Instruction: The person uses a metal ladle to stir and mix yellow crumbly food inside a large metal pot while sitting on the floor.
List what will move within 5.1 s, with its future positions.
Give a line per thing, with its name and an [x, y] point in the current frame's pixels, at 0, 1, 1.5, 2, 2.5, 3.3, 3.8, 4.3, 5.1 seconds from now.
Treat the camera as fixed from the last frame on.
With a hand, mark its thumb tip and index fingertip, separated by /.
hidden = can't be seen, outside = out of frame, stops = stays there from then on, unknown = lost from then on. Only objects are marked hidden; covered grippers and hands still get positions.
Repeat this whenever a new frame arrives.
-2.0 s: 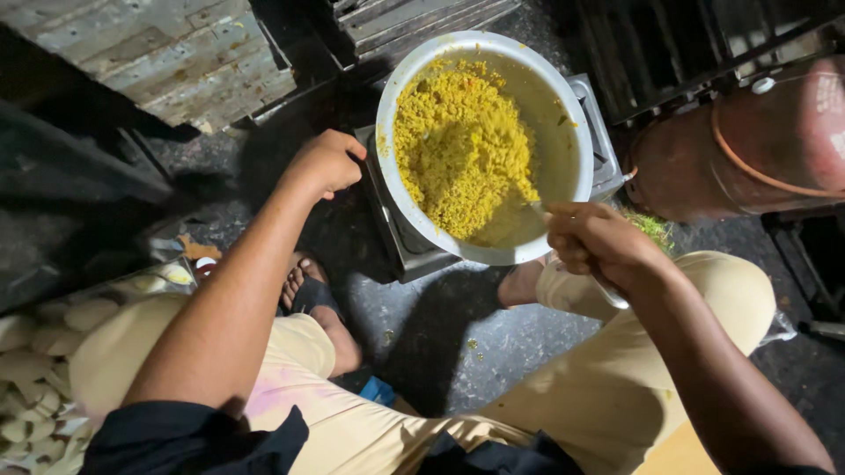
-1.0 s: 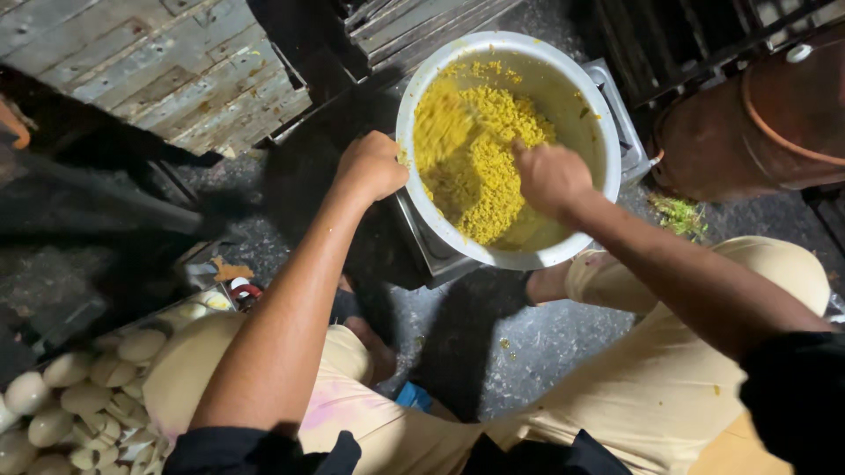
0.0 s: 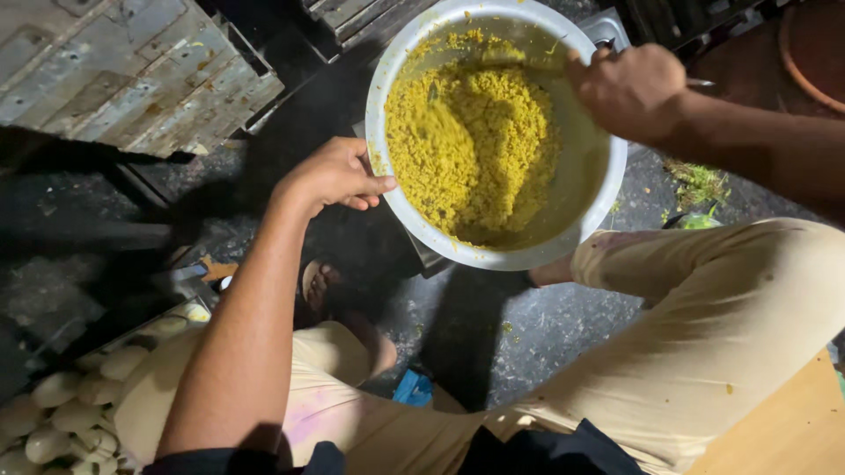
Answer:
metal ladle: [554, 71] [536, 210] [484, 175] [558, 115] [520, 112] [486, 206] [520, 81] [494, 223] [569, 165]
large metal pot of yellow food: [496, 132] [497, 136] [498, 139] [492, 145] [471, 140] [469, 134] [473, 139] [466, 132] [471, 137]
left hand: [392, 185]/[388, 175] [393, 192]/[390, 182] [390, 192]/[385, 184] [400, 139]/[357, 128] [368, 135]/[346, 119] [358, 125]/[342, 113] [377, 122]/[349, 117] [364, 119]/[342, 115] [376, 114]/[334, 104]
right hand: [591, 89]/[579, 50] [559, 218]/[565, 221] [482, 171]/[477, 180] [593, 138]/[575, 115] [543, 139]/[560, 147] [485, 212]/[479, 215] [549, 109]/[530, 70] [513, 191]/[496, 203] [586, 202]/[579, 186]

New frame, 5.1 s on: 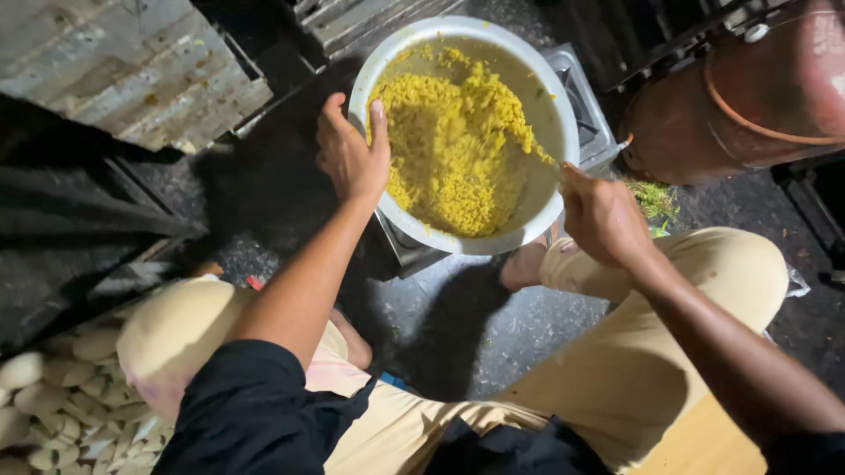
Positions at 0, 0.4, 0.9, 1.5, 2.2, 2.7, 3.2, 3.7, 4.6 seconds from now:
metal ladle: [549, 161] [576, 136] [523, 141] [560, 96] [541, 149] [555, 126] [537, 112] [489, 164] [519, 106]
left hand: [380, 105]/[342, 94] [365, 88]/[327, 78] [387, 124]/[353, 99] [389, 142]/[353, 117] [400, 126]/[373, 98] [379, 145]/[345, 117] [378, 157]/[347, 126] [373, 176]/[349, 123] [387, 189]/[363, 146]
right hand: [563, 193]/[558, 181] [589, 183]/[583, 152] [546, 168]/[537, 155] [579, 116]/[578, 106] [560, 157]/[559, 151] [573, 144]/[563, 128] [550, 118]/[547, 115] [496, 159]/[499, 164] [540, 122]/[534, 116]

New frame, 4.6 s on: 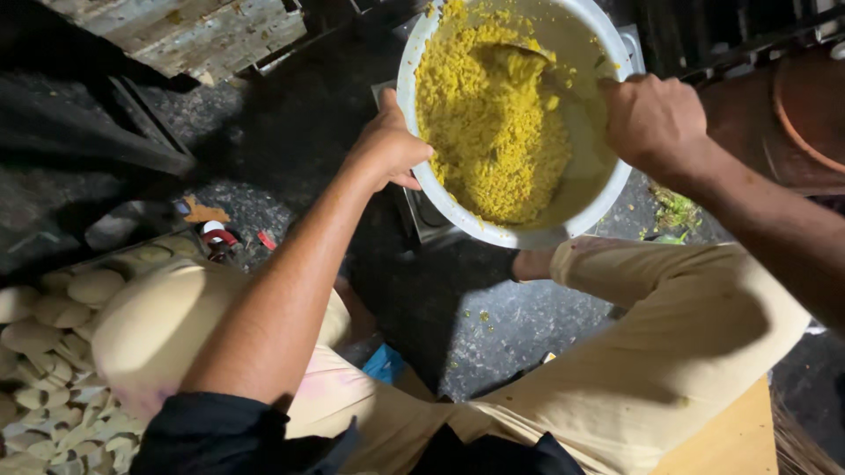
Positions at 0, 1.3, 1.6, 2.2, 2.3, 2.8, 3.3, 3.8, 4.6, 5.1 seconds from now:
metal ladle: [591, 79] [514, 158] [550, 102] [552, 151] [576, 107] [539, 191] [549, 106] [536, 154] [494, 184] [567, 164]
large metal pot of yellow food: [515, 112] [528, 101] [524, 107] [536, 108] [534, 108] [531, 107] [537, 109] [523, 115] [519, 109] [518, 106]
left hand: [426, 153]/[405, 99] [434, 137]/[409, 109] [435, 133]/[420, 112] [443, 139]/[430, 115] [442, 140]/[430, 118] [442, 139]/[432, 117] [427, 101]/[403, 80] [412, 93]/[395, 83] [412, 89]/[401, 89] [408, 88]/[393, 91]
right hand: [612, 103]/[604, 94] [508, 155]/[508, 169] [580, 131]/[578, 126] [587, 153]/[606, 155] [600, 131]/[600, 98] [551, 205]/[553, 213] [567, 125]/[575, 134] [546, 168]/[537, 166] [487, 187]/[498, 203] [562, 165]/[560, 178]

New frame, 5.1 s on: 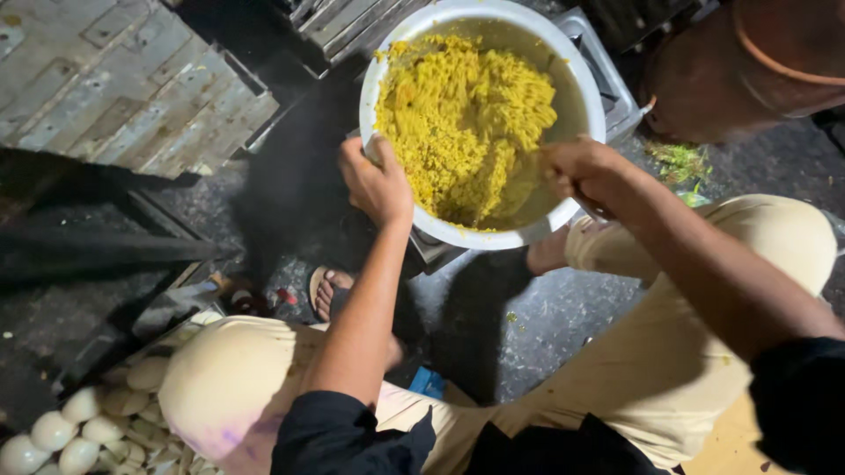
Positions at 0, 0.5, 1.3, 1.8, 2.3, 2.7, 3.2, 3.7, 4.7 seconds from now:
metal ladle: [544, 161] [489, 158] [505, 162] [508, 84] [510, 213] [491, 194] [516, 161] [592, 170] [534, 135]
left hand: [379, 137]/[367, 142] [381, 129]/[366, 142] [371, 135]/[363, 144] [373, 135]/[365, 145] [383, 132]/[378, 143] [377, 134]/[374, 143] [396, 132]/[377, 144] [396, 143]/[368, 145] [390, 152]/[347, 130]
right hand: [540, 163]/[542, 176] [510, 173]/[490, 143] [564, 173]/[552, 154] [524, 119]/[514, 107] [530, 227]/[536, 233] [479, 190]/[469, 204] [526, 164]/[513, 168] [592, 189]/[584, 161] [556, 164]/[546, 144]

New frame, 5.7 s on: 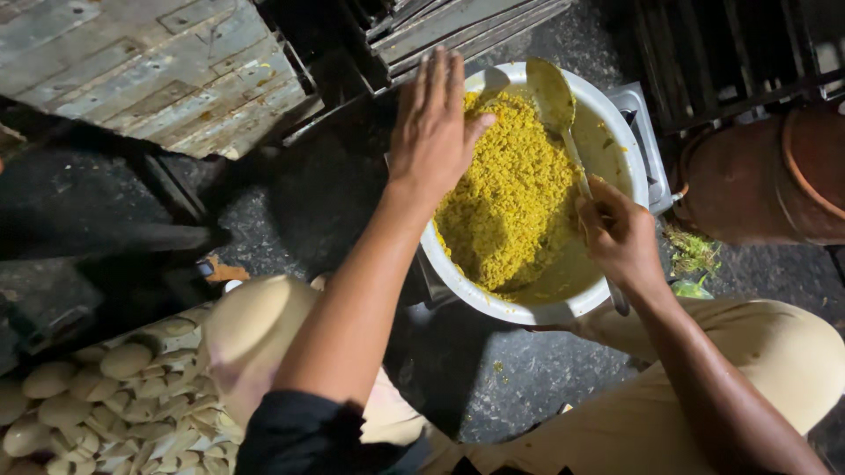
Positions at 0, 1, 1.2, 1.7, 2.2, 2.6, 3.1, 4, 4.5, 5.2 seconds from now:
metal ladle: [580, 174] [582, 214] [575, 232] [564, 241] [553, 249] stops
left hand: [496, 114]/[455, 53] [421, 185]/[399, 147] [410, 166]/[386, 122] [379, 151]/[352, 101] [386, 147]/[357, 96] [386, 141]/[357, 93] [383, 165]/[350, 111] [416, 193]/[396, 159] [414, 191]/[392, 155] [402, 189]/[377, 134]
right hand: [582, 205]/[580, 184] [590, 247]/[583, 214] [587, 232]/[585, 220] [429, 147]/[431, 114] [514, 75]/[493, 90] [483, 293]/[487, 292] [585, 202]/[564, 206] [542, 154]/[529, 137] [591, 266]/[580, 271] [538, 215]/[531, 202]

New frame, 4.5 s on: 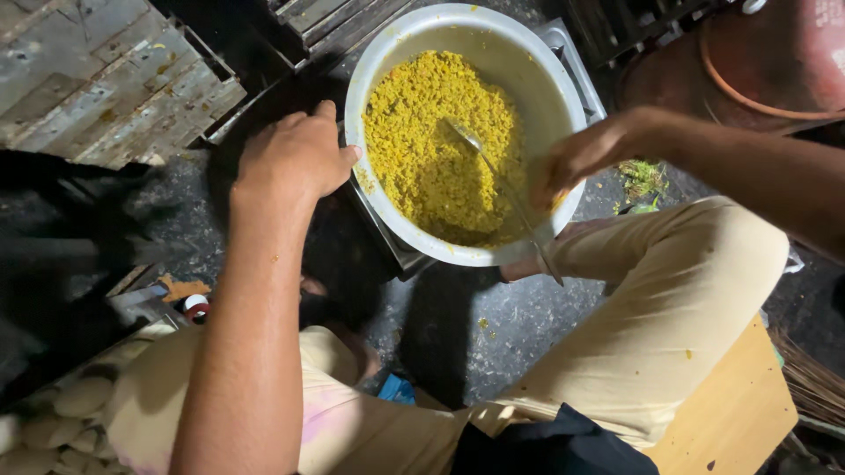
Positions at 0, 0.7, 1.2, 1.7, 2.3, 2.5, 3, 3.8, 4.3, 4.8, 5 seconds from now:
metal ladle: [510, 193] [510, 193] [498, 195] [548, 130] [537, 118] [536, 115] [533, 116] [557, 90] [562, 88] [567, 94] [559, 94]
left hand: [354, 153]/[325, 122] [343, 154]/[305, 104] [346, 158]/[310, 107] [352, 168]/[318, 118] [352, 171]/[321, 121] [356, 170]/[327, 121] [386, 194]/[341, 131] [371, 158]/[322, 115] [370, 163]/[310, 88] [371, 169]/[310, 96] [369, 169]/[306, 99]
right hand: [549, 198]/[541, 207] [483, 153]/[473, 142] [469, 189]/[471, 162] [568, 151]/[582, 143] [542, 127]/[535, 108] [541, 122]/[536, 107] [541, 126]/[535, 110] [571, 88]/[569, 97] [566, 87]/[562, 80] [571, 92]/[571, 99] [562, 91]/[574, 106]

